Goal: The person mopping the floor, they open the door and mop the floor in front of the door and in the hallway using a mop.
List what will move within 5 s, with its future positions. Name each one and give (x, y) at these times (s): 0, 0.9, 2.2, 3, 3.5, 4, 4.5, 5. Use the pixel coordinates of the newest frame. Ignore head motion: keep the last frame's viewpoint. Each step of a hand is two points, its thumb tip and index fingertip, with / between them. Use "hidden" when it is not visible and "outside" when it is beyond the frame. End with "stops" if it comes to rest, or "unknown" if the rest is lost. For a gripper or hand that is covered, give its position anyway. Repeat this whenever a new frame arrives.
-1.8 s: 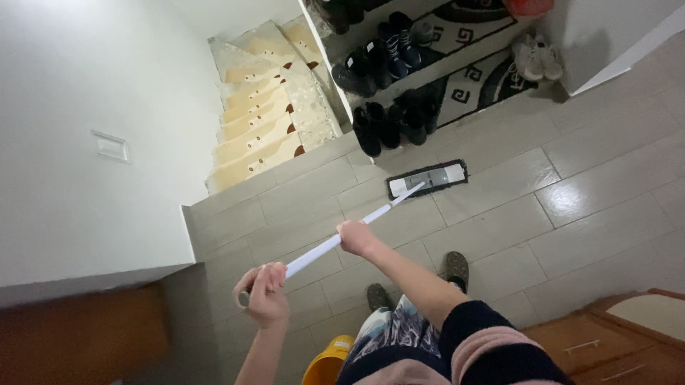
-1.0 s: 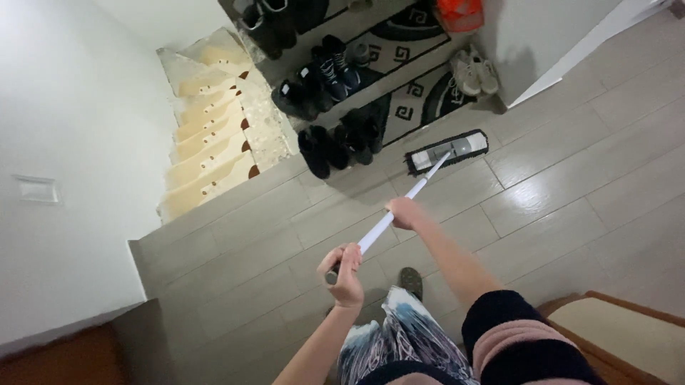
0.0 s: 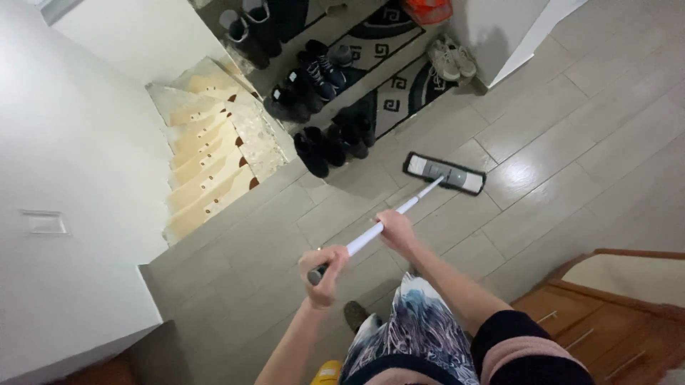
flat mop with white handle: (408, 204) (353, 259) (476, 193) (343, 301) (367, 292) (477, 247) (547, 228) (500, 257)
left hand: (340, 252)/(330, 276) (252, 315)/(245, 345) (425, 238)/(412, 253) (238, 340)/(220, 360) (259, 338)/(242, 354) (406, 291)/(392, 305) (513, 267)/(499, 279) (439, 291)/(423, 302)
right hand: (379, 229)/(378, 227) (332, 268)/(330, 271) (440, 218)/(442, 216) (323, 288)/(325, 287) (346, 288)/(348, 291) (444, 259)/(443, 262) (514, 249)/(513, 242) (459, 262)/(459, 255)

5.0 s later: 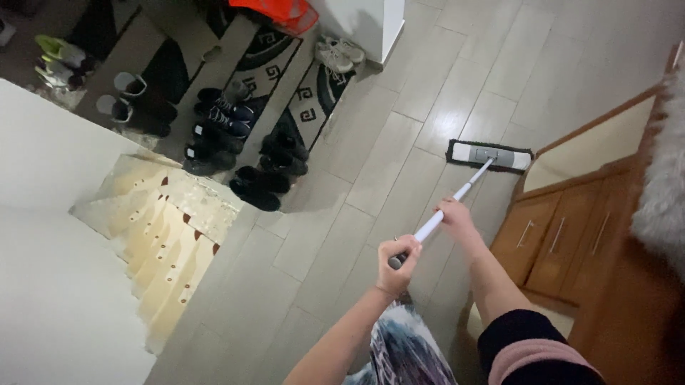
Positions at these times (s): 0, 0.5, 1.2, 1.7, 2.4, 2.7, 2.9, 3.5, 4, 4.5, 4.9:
flat mop with white handle: (463, 190) (408, 276) (329, 374) (381, 321) (325, 346) outside outside (227, 381) (268, 301) (251, 302) (196, 366)
left hand: (420, 245)/(410, 263) (332, 339)/(319, 361) outside outside outside outside outside outside outside outside outside
right hand: (438, 218)/(435, 212) (391, 273)/(391, 271) (317, 330)/(318, 343) (361, 305)/(365, 315) (313, 325)/(319, 338) (249, 355)/(258, 371) (215, 383)/outside (239, 352)/(241, 364) (269, 300)/(276, 308) (254, 306)/(265, 314) (210, 356)/(220, 365)

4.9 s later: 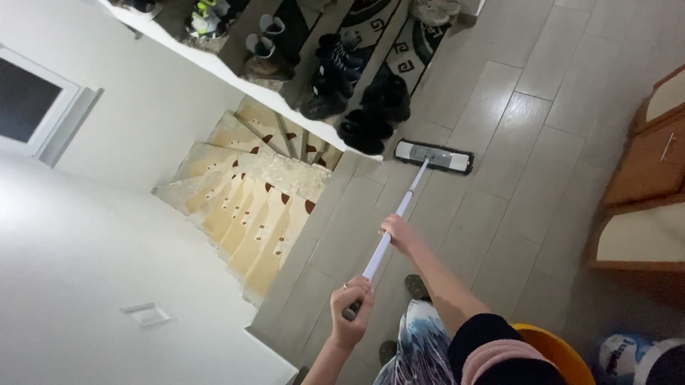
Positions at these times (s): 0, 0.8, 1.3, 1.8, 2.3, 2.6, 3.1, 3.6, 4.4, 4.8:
flat mop with white handle: (405, 202) (392, 311) (385, 289) (411, 248) (424, 231) (421, 222) (349, 224) (299, 219) (315, 284) (355, 298)
left hand: (371, 289)/(361, 310) outside (302, 360)/outside (343, 310)/(312, 324) (409, 272)/(392, 281) (367, 276)/(347, 288) (290, 299)/(274, 318) (249, 294)/(242, 318) (208, 361)/outside (223, 352)/(219, 377)
right hand: (377, 232)/(387, 239) (367, 302)/(368, 305) (360, 286)/(360, 290) (381, 245)/(386, 253) (423, 221)/(425, 227) (394, 227)/(397, 233) (333, 239)/(339, 246) (303, 244)/(304, 247) (307, 298)/(312, 295) (327, 305)/(330, 305)

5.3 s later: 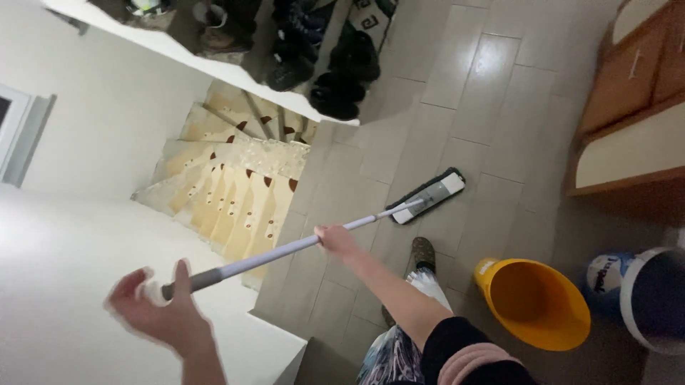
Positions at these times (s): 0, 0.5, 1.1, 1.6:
flat mop with white handle: (359, 224) (386, 204) (396, 200) (403, 211)
left hand: (182, 264)/(142, 276) (392, 170)/(386, 163) (404, 203)/(400, 199) (406, 219)/(402, 218)
right hand: (319, 240)/(324, 243) (347, 233)/(347, 233) (348, 229)/(348, 224) (386, 216)/(388, 221)

